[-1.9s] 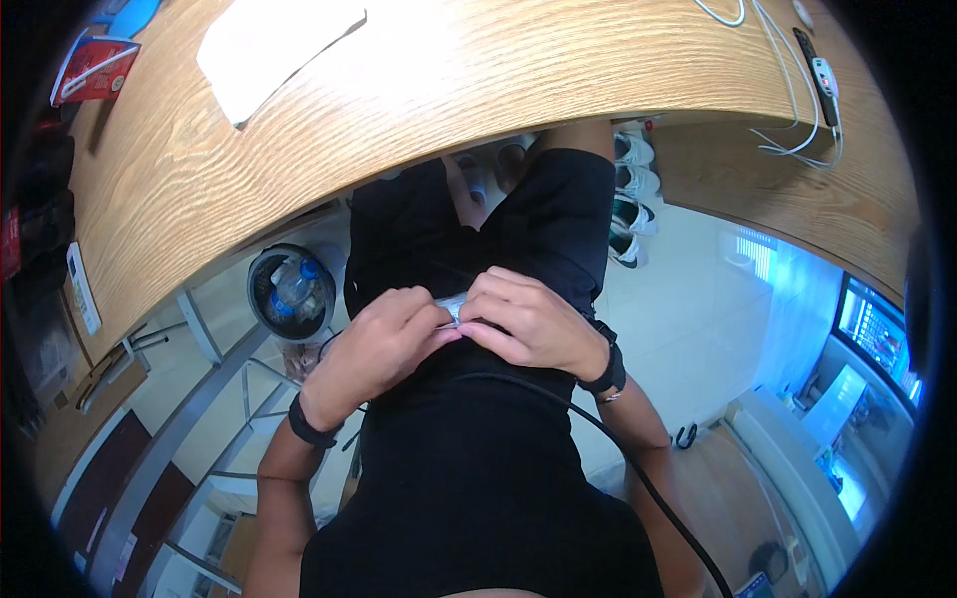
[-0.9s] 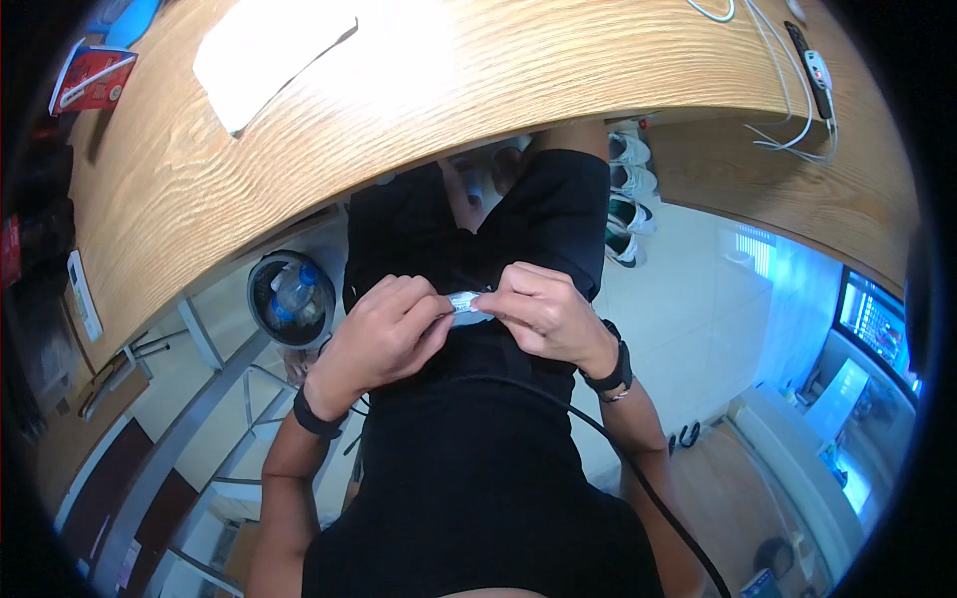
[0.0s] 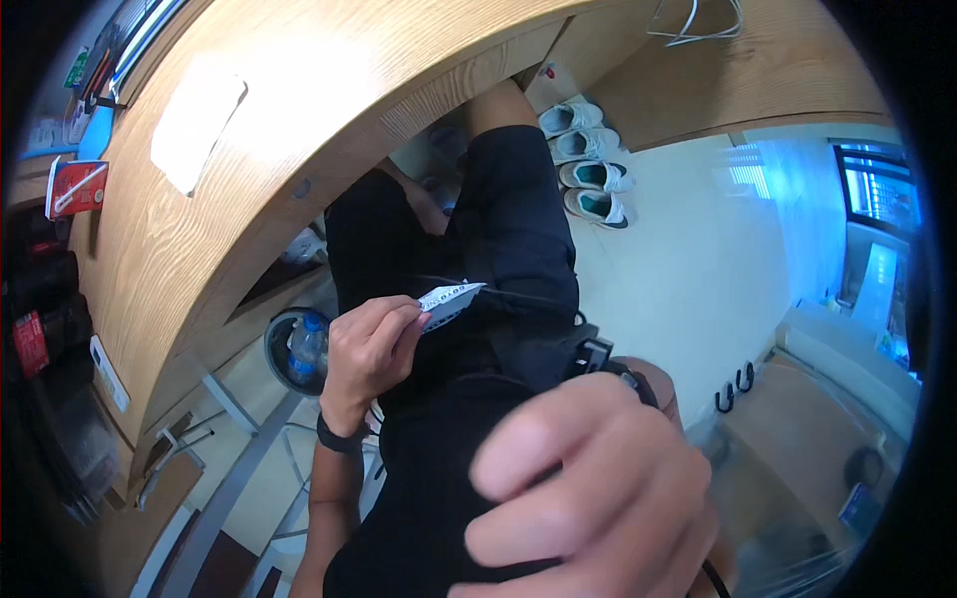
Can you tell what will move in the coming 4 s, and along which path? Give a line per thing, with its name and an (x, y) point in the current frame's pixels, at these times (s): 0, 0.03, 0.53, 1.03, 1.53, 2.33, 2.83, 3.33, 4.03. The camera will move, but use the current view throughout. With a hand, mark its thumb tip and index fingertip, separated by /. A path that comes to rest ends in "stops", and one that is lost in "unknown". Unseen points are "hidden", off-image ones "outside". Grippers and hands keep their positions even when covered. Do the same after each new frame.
gray GOTO pouch: (446, 303) (445, 304) (425, 306) (459, 203) (529, 105) outside hidden hidden hidden
left hand: (418, 315)/(410, 314) (422, 315)/(413, 314) (407, 304)/(401, 308) (384, 184)/(383, 189) (460, 77)/(450, 89) unknown
right hand: (464, 586)/(456, 581) outside/(468, 594) (473, 352)/(455, 340) (496, 248)/(466, 184) (565, 135)/(525, 105) outside unknown

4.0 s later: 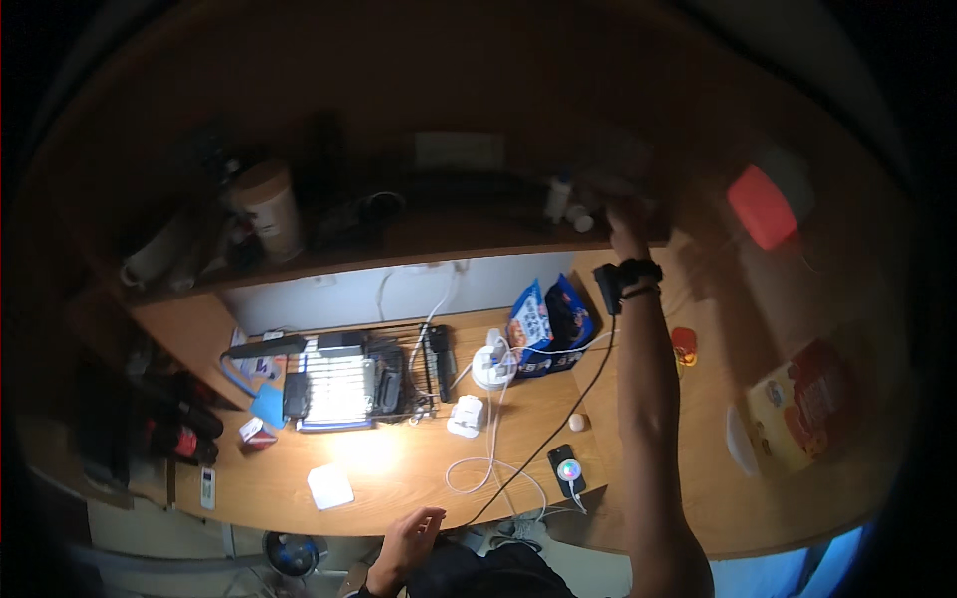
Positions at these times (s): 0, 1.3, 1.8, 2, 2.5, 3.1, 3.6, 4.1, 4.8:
black plastic pouch: hidden hidden hidden hidden hidden (343, 310) (322, 436) (317, 466) (322, 470)
left hand: (440, 519)/(441, 514) (354, 483)/(354, 464) (363, 512)/(364, 492) (351, 507)/(353, 489) (341, 501)/(346, 487) (342, 498)/(345, 492) (306, 471)/(306, 466) (308, 462)/(307, 456) (304, 452)/(310, 453)
right hand: (601, 195)/(598, 184) (368, 488)/(352, 496) (348, 309)/(351, 274) (353, 281)/(355, 230) (388, 264)/(378, 240) (395, 322)/(401, 309) (353, 434)/(349, 419) (340, 465)/(334, 444) (336, 453)/(347, 443)

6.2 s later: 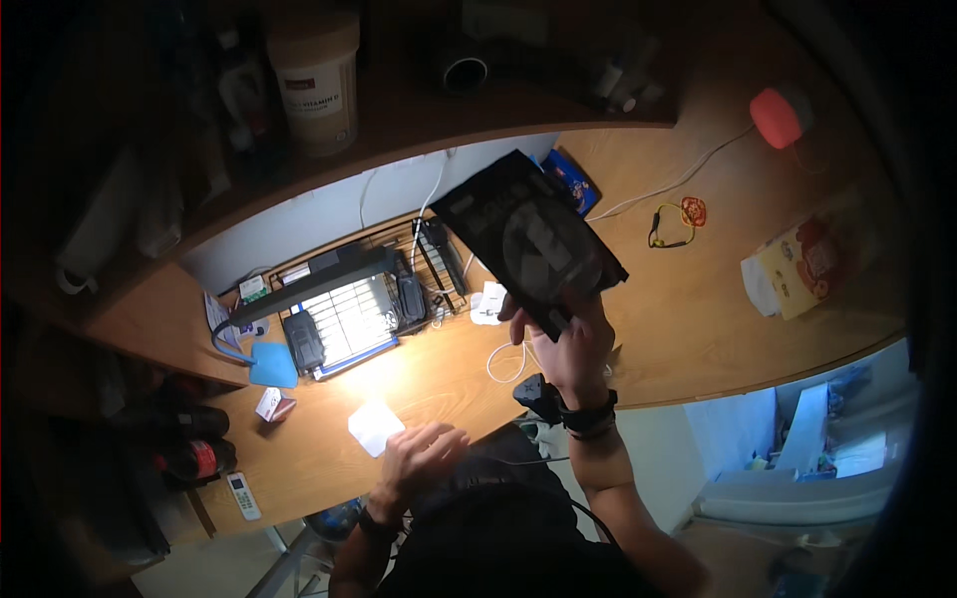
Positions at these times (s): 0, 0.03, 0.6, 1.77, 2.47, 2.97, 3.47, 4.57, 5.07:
black plastic pouch: (529, 242) (527, 234) (438, 137) (409, 119) hidden hidden hidden hidden hidden
white wipe cloth: (375, 426) (375, 426) (375, 426) (375, 426) (375, 426) (377, 425) (394, 418) (411, 457) (321, 453)
left hand: (463, 438)/(458, 438) (463, 438)/(458, 439) (444, 430)/(439, 432) (419, 436)/(425, 417) (418, 431)/(412, 433) (368, 439)/(347, 436) (371, 424)/(370, 424) (408, 456)/(403, 453) (301, 463)/(302, 462)
right hand: (562, 292)/(523, 269) (564, 283)/(523, 261) (439, 171)/(428, 150) (418, 144)/(465, 140) (438, 284)/(447, 284) (466, 428)/(461, 416) (457, 445)/(453, 434) (413, 454)/(410, 450) (415, 402)/(414, 400)

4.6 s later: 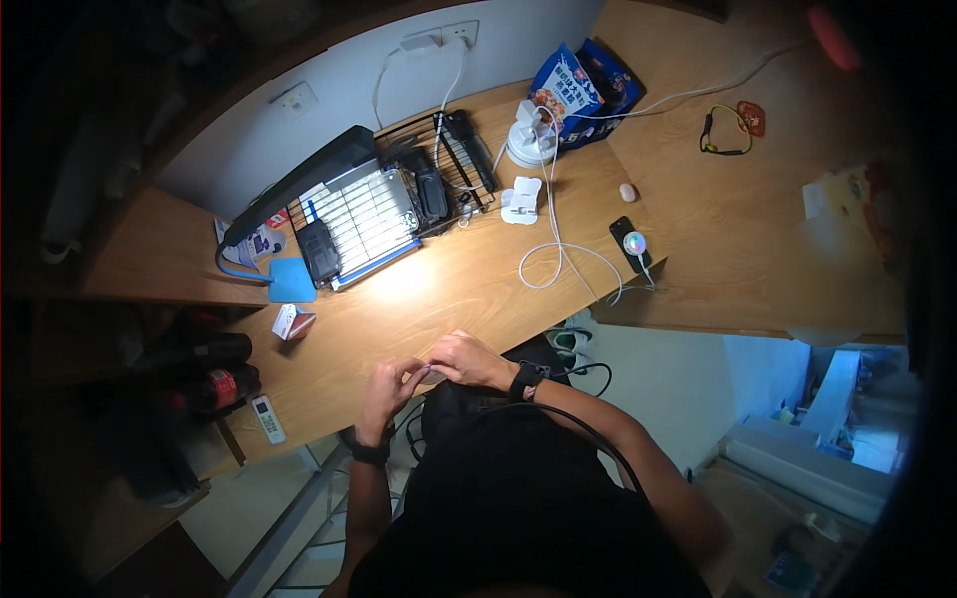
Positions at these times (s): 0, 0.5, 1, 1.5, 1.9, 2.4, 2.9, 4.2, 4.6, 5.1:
white wipe cloth: (431, 372) (344, 367) (329, 368) stops
small black case: (432, 196) (432, 196) (432, 196) (432, 196) (432, 196) (430, 194) (382, 207) stops
left hand: (428, 370)/(423, 367) (325, 380)/(327, 379) (360, 364)/(353, 360) (361, 307)/(359, 300) (364, 273)/(359, 262) (371, 266)/(366, 257) (364, 271)/(361, 266) (366, 244)/(363, 231) (367, 186)/(349, 155) (372, 187)/(359, 158)
right hand: (434, 368)/(431, 363) (438, 311)/(438, 308) (410, 243)/(408, 236) (394, 261)/(391, 256) (371, 267)/(367, 256) (427, 221)/(443, 188) (389, 238)/(397, 208) (518, 214)/(534, 206) (509, 241)/(520, 228) (509, 251)/(520, 238)

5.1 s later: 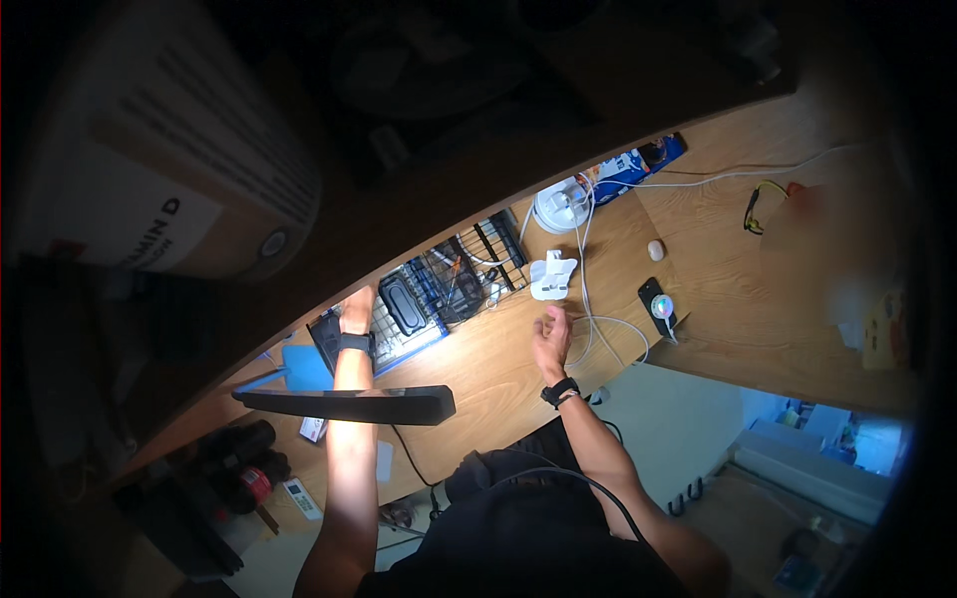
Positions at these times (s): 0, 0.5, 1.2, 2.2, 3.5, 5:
white folding phone stand: (552, 275) (552, 275) (558, 307) (540, 448) (533, 461) (559, 477)
left hand: (386, 265)/(368, 233) (376, 269)/(355, 244) (487, 395)/(480, 376) (514, 465)/(517, 414) (493, 470)/(481, 428) (545, 471)/(548, 475)
right hand: (537, 321)/(547, 308) (542, 299)/(567, 288) (553, 312)/(562, 304) (550, 459)/(567, 430) (557, 478)/(549, 445) (557, 482)/(561, 420)

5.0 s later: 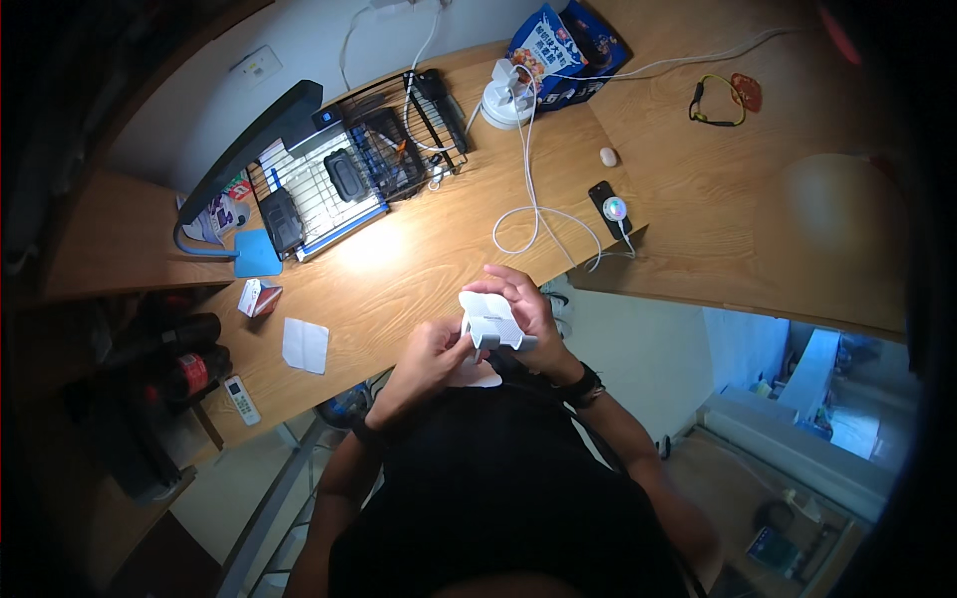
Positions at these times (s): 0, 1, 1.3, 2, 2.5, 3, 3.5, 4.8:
white folding phone stand: (486, 333) (490, 322) (489, 322) (489, 322) (488, 316) (458, 263) (443, 149) (422, 137)
left hand: (473, 335)/(479, 345) (489, 353)/(471, 350) (485, 351)/(474, 338) (473, 341)/(462, 335) (467, 322)/(469, 303) (447, 274)/(452, 247) (401, 324)/(397, 293) (381, 330)/(379, 308)
right hand: (483, 339)/(487, 266) (490, 307)/(479, 300) (505, 310)/(481, 301) (516, 358)/(508, 305) (492, 347)/(486, 298) (436, 279)/(464, 245) (437, 155)/(458, 135) (410, 144)/(434, 118)

